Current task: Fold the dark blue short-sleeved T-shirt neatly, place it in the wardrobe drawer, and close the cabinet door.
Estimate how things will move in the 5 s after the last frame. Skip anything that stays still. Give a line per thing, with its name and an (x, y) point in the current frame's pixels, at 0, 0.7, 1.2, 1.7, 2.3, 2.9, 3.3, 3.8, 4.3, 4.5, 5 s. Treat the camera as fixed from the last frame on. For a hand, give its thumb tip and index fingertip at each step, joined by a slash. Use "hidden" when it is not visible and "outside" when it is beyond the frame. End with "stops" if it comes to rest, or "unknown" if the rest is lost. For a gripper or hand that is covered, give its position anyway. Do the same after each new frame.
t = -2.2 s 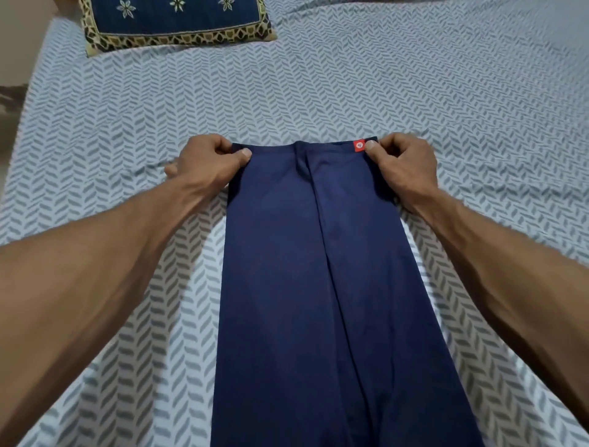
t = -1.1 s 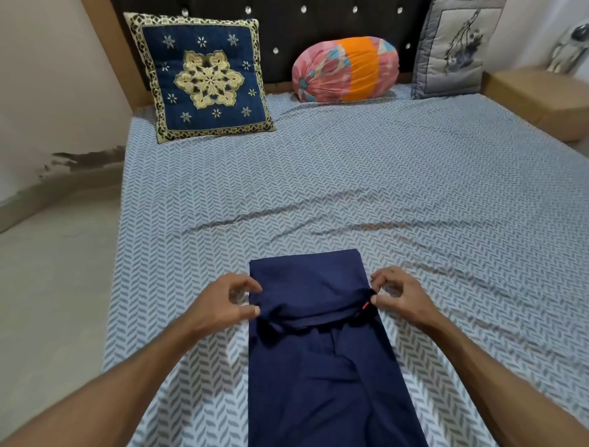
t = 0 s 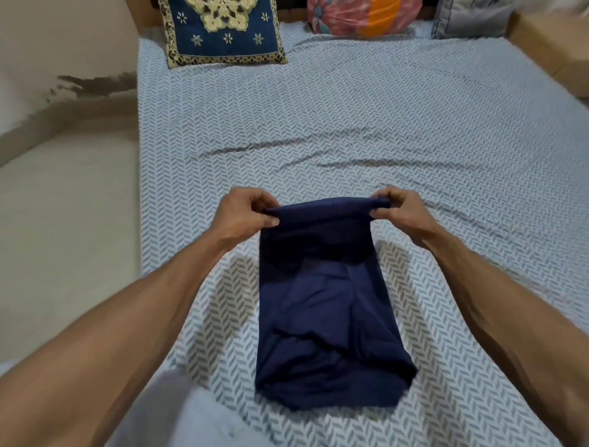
dark blue T-shirt: (327, 309) (336, 348) (331, 336) (331, 338) (282, 302) (234, 262) (243, 305) (247, 313) (251, 304) stops
left hand: (277, 226)/(277, 211) (264, 388)/(278, 382) (273, 292)/(258, 291) (294, 292)/(261, 295) (238, 299)/(236, 278) (191, 303)/(190, 284) (177, 372)/(209, 347) (178, 301)/(182, 292) (186, 260)/(185, 261) (198, 248)/(191, 253) (179, 281)/(171, 284)
right hand: (376, 220)/(375, 209) (410, 388)/(405, 380) (379, 276)/(383, 286) (361, 293)/(376, 291) (317, 287)/(311, 263) (281, 265)/(281, 251) (312, 325)/(293, 311) (287, 268)/(282, 267) (270, 238)/(274, 236) (263, 233)/(274, 236) (307, 249)/(314, 255)

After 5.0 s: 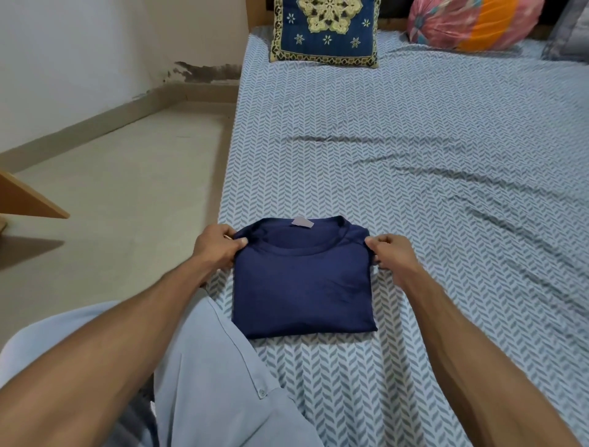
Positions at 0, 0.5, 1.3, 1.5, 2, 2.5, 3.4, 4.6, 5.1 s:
dark blue T-shirt: (304, 278) (304, 279) (304, 278) (305, 279) (288, 260) (107, 248) outside hidden hidden
left hand: (246, 241)/(239, 242) (261, 321)/(245, 276) (265, 264)/(260, 259) (274, 260)/(268, 251) (243, 233)/(249, 232) outside outside unknown
right hand: (366, 240)/(372, 247) (355, 319)/(370, 304) (341, 247)/(339, 250) (336, 254)/(334, 250) (329, 224)/(324, 223) (162, 209)/(161, 184) outside unknown

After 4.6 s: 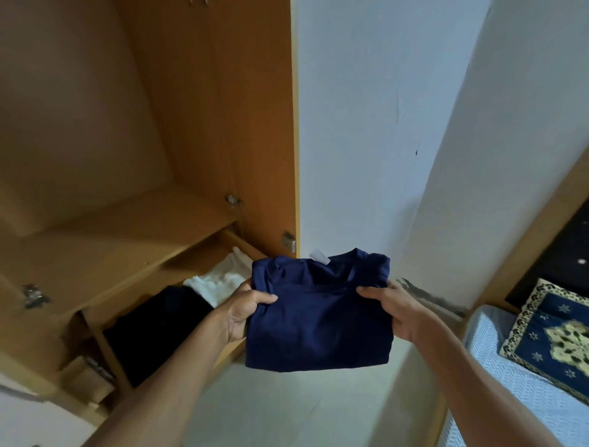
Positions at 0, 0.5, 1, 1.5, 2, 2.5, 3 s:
dark blue T-shirt: (318, 313) (290, 292) (248, 276) (230, 271) (225, 283) stops
left hand: (277, 302)/(282, 286) (251, 287)/(254, 273) (219, 282)/(212, 269) (201, 275)/(199, 265) (206, 282)/(199, 290) (212, 309)/(187, 292) (205, 326)/(199, 321)
right hand: (357, 293)/(354, 284) (320, 268)/(317, 260) (268, 256)/(256, 247) (247, 249)/(236, 245) (236, 268)/(234, 249) (256, 273)/(246, 247) (240, 285)/(226, 266)

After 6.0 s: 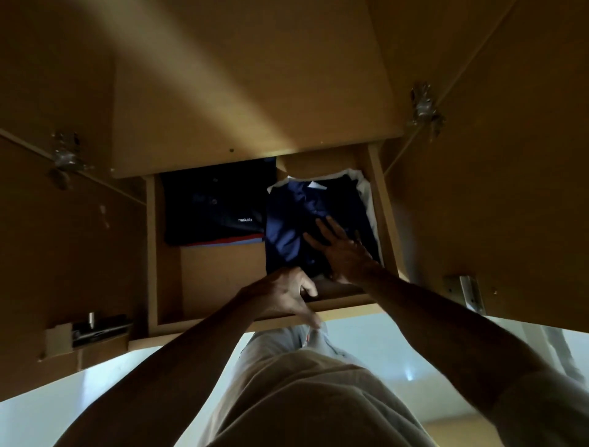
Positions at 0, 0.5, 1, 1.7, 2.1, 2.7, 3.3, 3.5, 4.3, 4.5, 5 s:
dark blue T-shirt: (315, 229) (310, 192) (311, 189) (295, 167) (295, 167) hidden hidden hidden hidden hidden hidden
wooden wardrobe drawer: (271, 249) (271, 249) (273, 244) (274, 226) (267, 209) (266, 190) (268, 171) (271, 172) (241, 164) stops
wooden wardrobe door with keyhole and sticker: (515, 184) (515, 184) (515, 184) (515, 184) (515, 184) (515, 184) (515, 184) (515, 184) (515, 184) (515, 184) outside
folded white garment: (365, 198) (313, 229) (300, 228) (302, 208) (302, 208) hidden hidden hidden hidden hidden hidden
right hand: (324, 272)/(306, 231) (316, 223)/(301, 183) (310, 217)/(306, 182) (323, 155)/(321, 135) (329, 147)/(323, 144) (323, 151)/(322, 139) (325, 151)/(322, 136) (325, 152)/(322, 136) (348, 187)/(346, 152) (371, 230)/(372, 187) outside

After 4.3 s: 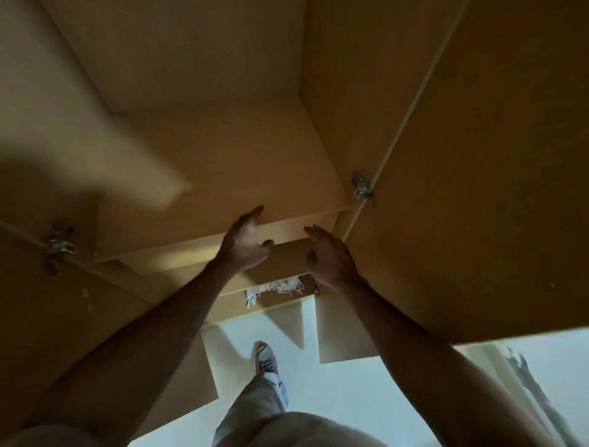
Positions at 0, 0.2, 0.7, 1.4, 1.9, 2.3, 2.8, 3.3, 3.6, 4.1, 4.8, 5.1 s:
wooden wardrobe door with keyhole and sticker: (488, 198) (488, 198) (485, 194) (406, 191) (345, 117) (329, 76) (332, 63) (335, 111) stops
plain wooden wardrobe door with handle: (51, 332) (51, 332) (51, 332) (51, 332) (51, 332) (51, 332) (51, 332) (51, 332) (51, 332) outside (1, 185) (46, 126)
left hand: (274, 240)/(260, 203) (316, 268)/(308, 229) (561, 359)/(497, 240) (450, 310)/(433, 267) (276, 212)/(268, 222) (223, 147)/(229, 156) (219, 131)/(227, 142) (191, 222)/(199, 218) (121, 369)/(128, 341) outside outside (104, 360)/(92, 388)
right hand: (312, 252)/(307, 225) (336, 284)/(331, 250) (497, 338)/(500, 343) (444, 303)/(411, 315) (279, 236)/(282, 259) (240, 184)/(245, 197) (232, 170)/(240, 186) (241, 262)/(248, 249) (186, 363)/(188, 342) outside outside (113, 343)/(122, 364)

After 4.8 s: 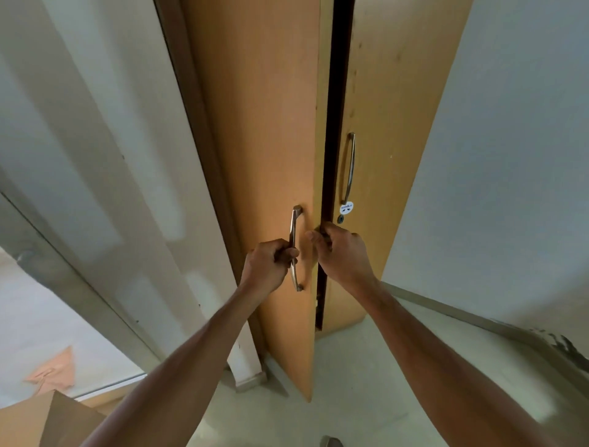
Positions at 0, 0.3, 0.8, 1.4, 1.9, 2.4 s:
wooden wardrobe door with keyhole and sticker: (391, 138) (391, 138) (391, 138) (386, 136) (379, 132) (374, 138)
plain wooden wardrobe door with handle: (267, 170) (281, 148) (261, 128) (256, 125) (263, 118) (306, 141)
left hand: (294, 248)/(298, 252) (333, 222)/(334, 229) (337, 189)/(339, 195) (335, 173)/(330, 181) (333, 172)/(327, 180) (325, 187)/(331, 186)
right hand: (311, 232)/(314, 241) (347, 201)/(348, 213) (350, 158)/(363, 159) (353, 161)/(347, 165) (352, 165)/(347, 165) (409, 251)/(401, 266)

